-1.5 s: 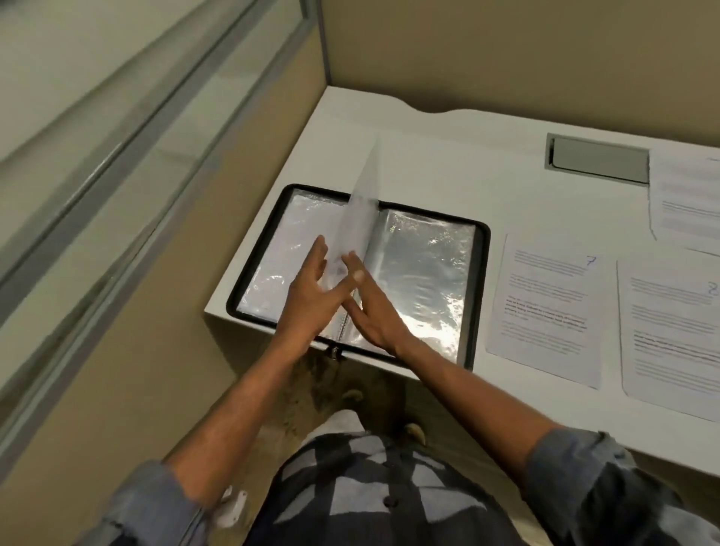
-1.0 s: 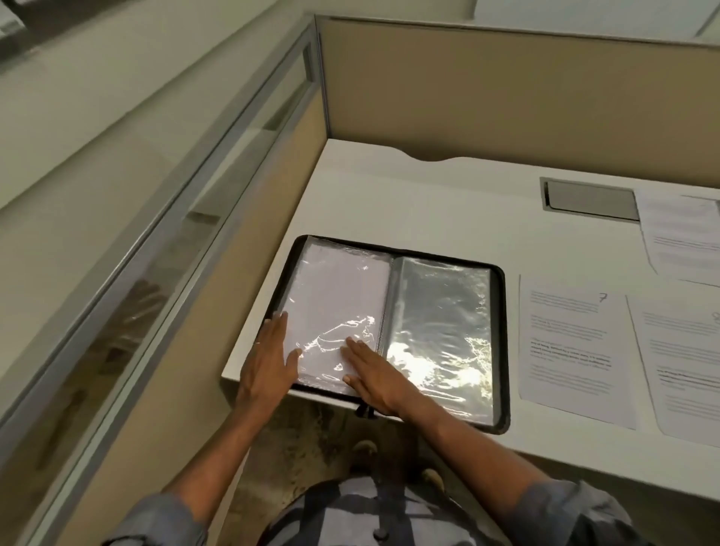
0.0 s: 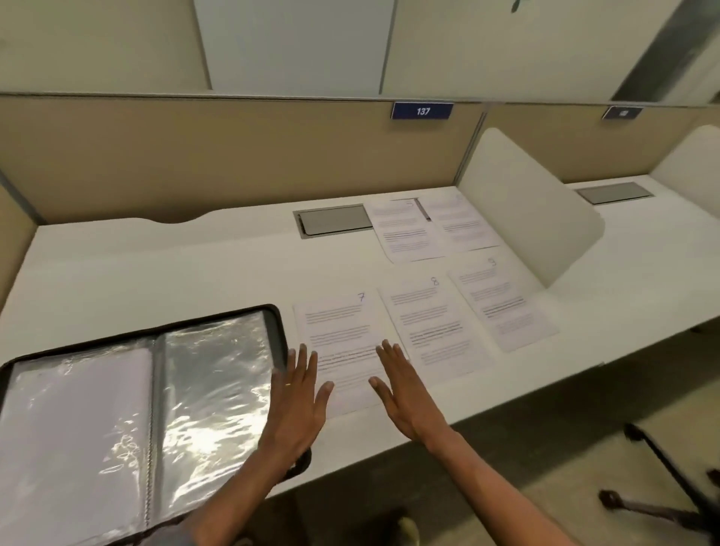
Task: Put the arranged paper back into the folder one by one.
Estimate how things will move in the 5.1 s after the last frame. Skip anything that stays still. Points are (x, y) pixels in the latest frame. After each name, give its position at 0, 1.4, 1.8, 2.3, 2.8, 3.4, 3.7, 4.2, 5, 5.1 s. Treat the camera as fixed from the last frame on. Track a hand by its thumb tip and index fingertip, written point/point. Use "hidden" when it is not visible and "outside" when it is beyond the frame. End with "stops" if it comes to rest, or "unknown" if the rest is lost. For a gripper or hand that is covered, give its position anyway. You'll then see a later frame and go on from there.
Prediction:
printed sheet numbered 5: (403, 229) (403, 229) (403, 229) (400, 230) (408, 219) (401, 243) (370, 274) (298, 311) (274, 240) (271, 241)
left hand: (335, 381)/(316, 346) (431, 245)/(411, 235) (411, 251)/(394, 252) (396, 243)/(372, 236) (404, 237)/(395, 234) (391, 287)/(380, 280) (350, 335)/(346, 321) (263, 404)/(253, 394) (183, 365)/(187, 340) (183, 359)/(187, 336)
right hand: (377, 377)/(385, 342) (443, 242)/(444, 229) (427, 249)/(424, 237) (431, 250)/(423, 245) (442, 228)/(441, 221) (435, 246)/(428, 240) (411, 277)/(403, 273) (342, 316)/(334, 312) (298, 265)/(296, 262) (289, 267)/(288, 264)

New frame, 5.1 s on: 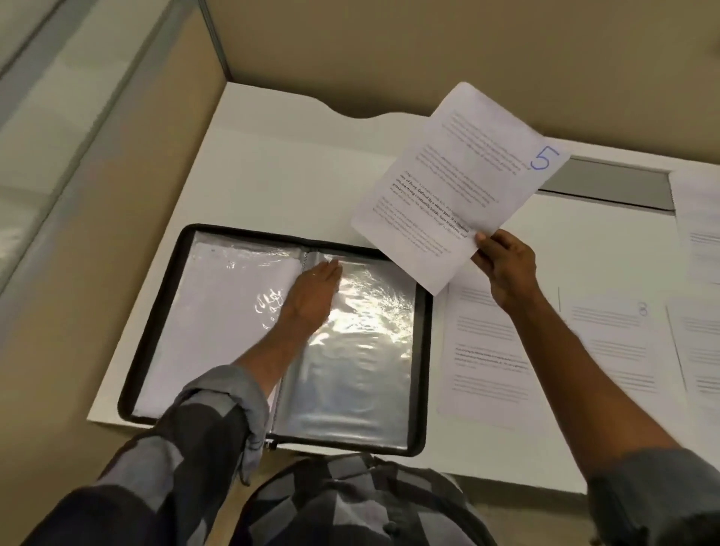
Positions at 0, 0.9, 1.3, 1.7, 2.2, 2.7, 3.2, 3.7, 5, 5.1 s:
printed sheet numbered 5: (459, 187) (386, 141) (376, 169) (384, 183) (383, 195) (378, 205) (369, 216) (368, 226) (357, 272) (356, 274)
left hand: (326, 288)/(335, 265) (334, 285)/(337, 272) (341, 283)/(344, 262) (337, 272)/(341, 246) (335, 273)/(320, 255) (330, 269)/(345, 246) (320, 247)/(311, 201) (323, 243)/(323, 228) (325, 248)/(325, 228) (319, 250)/(315, 226)
right hand: (477, 238)/(474, 231) (401, 198)/(402, 194) (402, 213)/(402, 209) (411, 216)/(411, 212) (411, 219)/(410, 212) (409, 233)/(407, 228) (406, 229)/(408, 222) (404, 233)/(405, 228) (368, 209)/(359, 199) (362, 209)/(353, 202)

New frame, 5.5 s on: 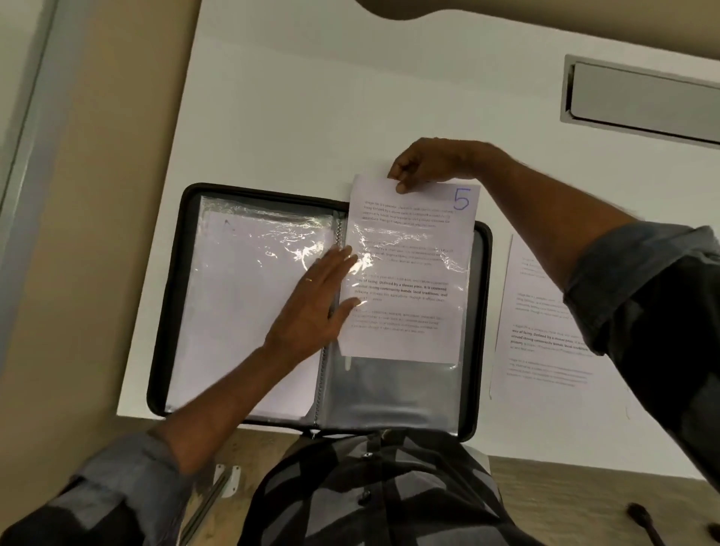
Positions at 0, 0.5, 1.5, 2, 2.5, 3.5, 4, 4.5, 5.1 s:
printed sheet numbered 5: (407, 270) (404, 305) (400, 334) (400, 334) (402, 344) (257, 310) (250, 319) stops
clear plastic folder sleeve: (399, 326) (399, 326) (399, 326) (399, 326) (403, 338) (257, 310) (250, 318) stops
left hand: (359, 302)/(352, 256) (385, 349)/(377, 300) (441, 404)/(427, 344) (433, 393)/(437, 359) (444, 429)/(443, 382) (227, 397)/(200, 358) (307, 400)/(283, 353) (603, 484)/(602, 428) outside
right hand: (404, 194)/(395, 189) (397, 229)/(387, 218) (447, 298)/(443, 271) (478, 405)/(483, 372) (421, 419)/(439, 373) (267, 389)/(265, 349) (363, 390)/(377, 347) (648, 528)/(680, 479) outside

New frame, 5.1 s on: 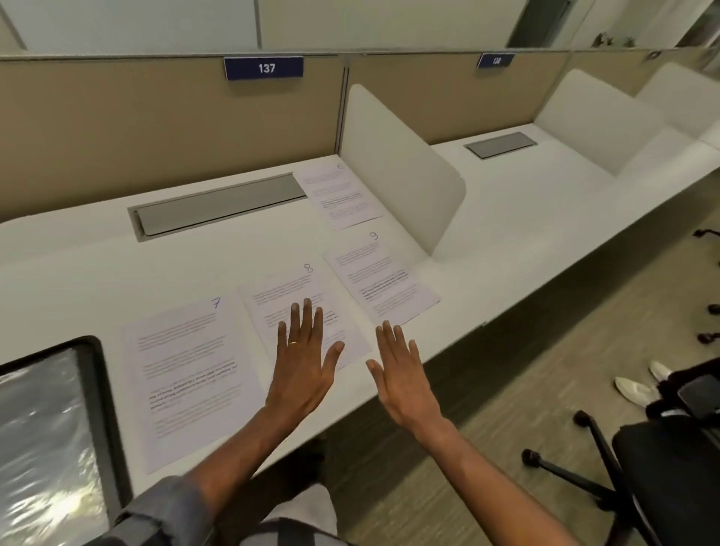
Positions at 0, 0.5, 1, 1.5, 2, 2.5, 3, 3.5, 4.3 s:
printed sheet numbered 6: (339, 194) (339, 194) (339, 194) (339, 194) (339, 195) (330, 193) (294, 236) (226, 323) (64, 388)
left hand: (340, 343)/(315, 306) (361, 264)/(340, 243) (349, 223)/(331, 209) (342, 205)/(320, 199) (328, 193)/(316, 193) (319, 200)/(310, 197) (278, 254)/(265, 251) (184, 369)/(166, 362) outside
right hand: (372, 360)/(383, 327) (376, 266)/(388, 243) (359, 203)/(364, 190) (354, 209)/(356, 201) (353, 211)/(355, 201) (362, 194)/(364, 188) (338, 225)/(334, 221) (274, 303)/(265, 302) (107, 347)/(101, 344)

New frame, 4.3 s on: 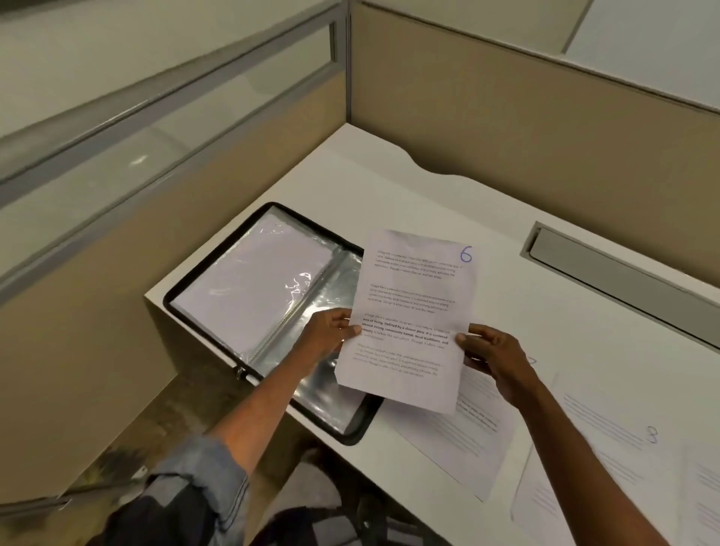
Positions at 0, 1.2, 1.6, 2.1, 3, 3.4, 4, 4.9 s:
printed sheet numbered 6: (408, 321) (445, 209) (431, 192) (422, 211) (414, 228) (407, 227) (393, 242) (395, 256)
left hand: (359, 330)/(358, 316) (351, 269)/(353, 266) (357, 271)/(363, 266) (357, 269)/(367, 271) (347, 270)/(348, 256) (357, 255)/(364, 251) (358, 242)/(364, 222) (349, 246)/(355, 229)
right hand: (459, 335)/(456, 326) (443, 249)/(450, 248) (434, 232)/(439, 231) (431, 247)/(435, 245) (431, 253)/(434, 251) (430, 254)/(432, 251) (422, 259)/(423, 259) (421, 217)/(418, 217)

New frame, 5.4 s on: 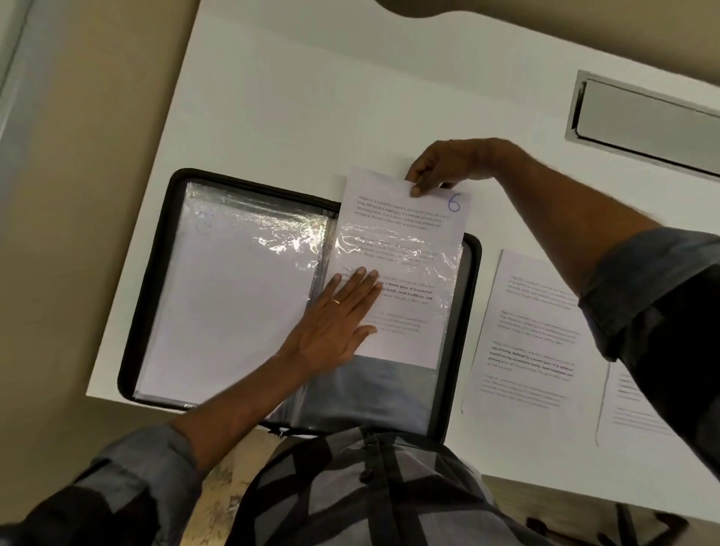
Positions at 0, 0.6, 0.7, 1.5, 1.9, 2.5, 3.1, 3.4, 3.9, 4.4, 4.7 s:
printed sheet numbered 6: (396, 268) (385, 318) (386, 327) (377, 346) (377, 346) (369, 347) (235, 326) (226, 320) stops
clear plastic folder sleeve: (380, 326) (380, 326) (380, 326) (380, 326) (380, 326) (368, 339) (234, 322) (226, 317) stops
left hand: (373, 326)/(374, 281) (379, 352)/(376, 304) (381, 356)/(377, 307) (416, 404)/(393, 342) (407, 394)/(397, 349) (400, 481)/(347, 378) (199, 409)/(145, 365) (205, 397)/(182, 353) (295, 404)/(280, 353) (477, 448)/(467, 393) (538, 456)/(521, 398)
right hand: (417, 198)/(408, 195) (407, 247)/(398, 241) (403, 256)/(398, 249) (433, 285)/(427, 264) (447, 376)/(451, 343) (348, 426)/(350, 371) (229, 400)/(237, 349) (234, 397)/(238, 345) (323, 400)/(347, 352) (495, 437)/(514, 397) (555, 441)/(576, 405)

